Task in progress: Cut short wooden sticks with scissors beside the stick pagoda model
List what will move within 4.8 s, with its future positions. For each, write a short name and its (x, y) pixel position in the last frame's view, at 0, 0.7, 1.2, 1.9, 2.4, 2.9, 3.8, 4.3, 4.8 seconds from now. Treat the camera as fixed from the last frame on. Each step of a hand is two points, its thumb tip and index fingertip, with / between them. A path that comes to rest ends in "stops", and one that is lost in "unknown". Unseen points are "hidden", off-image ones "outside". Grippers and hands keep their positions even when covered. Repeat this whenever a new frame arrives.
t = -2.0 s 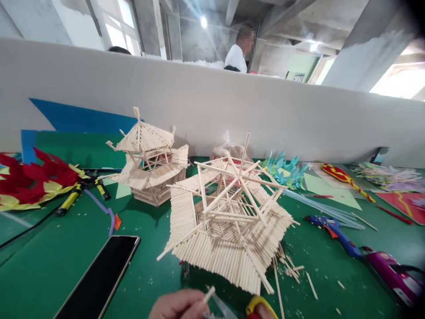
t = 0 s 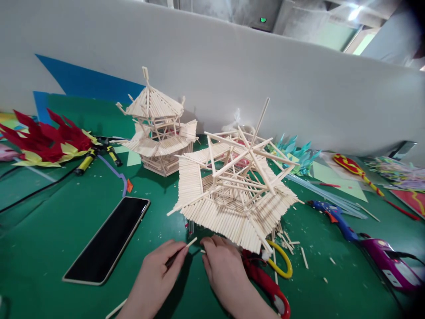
long wooden stick: (189, 245) (203, 252) (202, 255) (206, 250) (207, 256) (209, 260) (208, 279) hidden hidden
short wooden stick piece: (203, 252) (203, 263) (202, 263) (211, 249) (211, 252) (212, 254) (212, 280) (216, 281) (220, 282)
left hand: (189, 250)/(192, 255) (204, 257)/(203, 272) (205, 260)/(203, 277) (208, 255)/(212, 260) (207, 259)/(214, 259) (213, 258)/(213, 273) (212, 278)/(211, 303) unknown
right hand: (212, 253)/(203, 246) (208, 267)/(205, 249) (207, 264)/(206, 243) (210, 250)/(209, 250) (209, 253)/(209, 256) (212, 255)/(212, 260) (214, 276)/(217, 287) unknown

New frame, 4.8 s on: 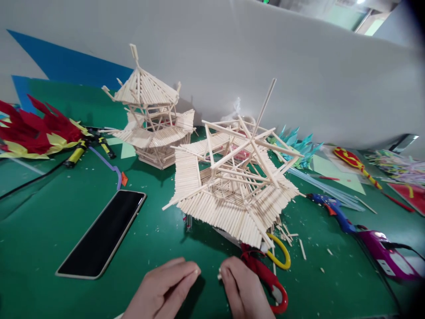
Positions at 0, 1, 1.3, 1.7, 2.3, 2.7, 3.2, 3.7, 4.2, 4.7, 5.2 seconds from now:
long wooden stick: hidden (196, 248) (194, 245) (196, 243) (207, 245) (210, 247) (211, 248) (210, 251) (210, 250) (208, 249) (185, 240)
short wooden stick piece: (219, 276) (206, 249) (206, 249) (205, 254) (209, 249) (215, 249) (216, 249) (214, 250) (215, 250) (212, 247) (204, 251)
right hand: (228, 270)/(221, 284) (223, 250)/(213, 244) (215, 246)/(205, 242) (220, 242)/(209, 243) (212, 243)/(212, 243) (213, 251)/(210, 250) (213, 250)/(210, 253) (214, 245)/(215, 251) (215, 243)/(215, 247) (214, 241)/(215, 243) (209, 244)/(205, 249)

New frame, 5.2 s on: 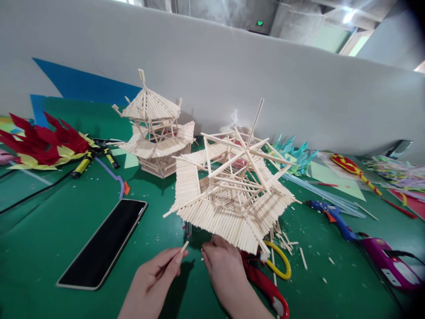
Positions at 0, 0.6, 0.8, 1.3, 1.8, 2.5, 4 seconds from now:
red and yellow handled scissors: (260, 270) (258, 271) (256, 273) (248, 281) (243, 272) (243, 272) (252, 284)
long wooden stick: (184, 248) (203, 255) (203, 257) (196, 252) (191, 247) (199, 273) (210, 253)
left hand: (186, 255)/(188, 253) (205, 261)/(209, 263) (206, 264)/(208, 270) (199, 256)/(199, 270) (192, 252)/(195, 259) (207, 239)/(207, 246) (212, 259)/(213, 274)
right hand: (208, 252)/(204, 258) (276, 274)/(267, 252) (271, 265)/(260, 249) (265, 305)/(250, 278) (250, 300)/(242, 267) (249, 305)/(239, 269) (256, 308)/(255, 281)

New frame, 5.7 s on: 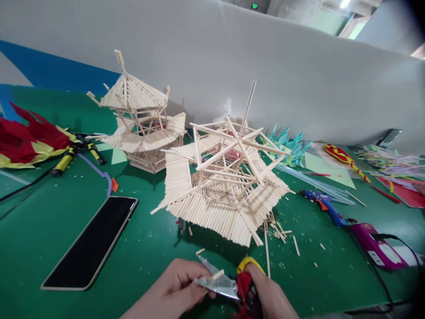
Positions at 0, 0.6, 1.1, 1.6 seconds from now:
red and yellow handled scissors: (238, 288) (238, 286) (237, 283) (238, 278)
right hand: (243, 307)/(239, 286) (239, 309)/(237, 285) (242, 296)/(237, 280) (248, 297)/(242, 271)

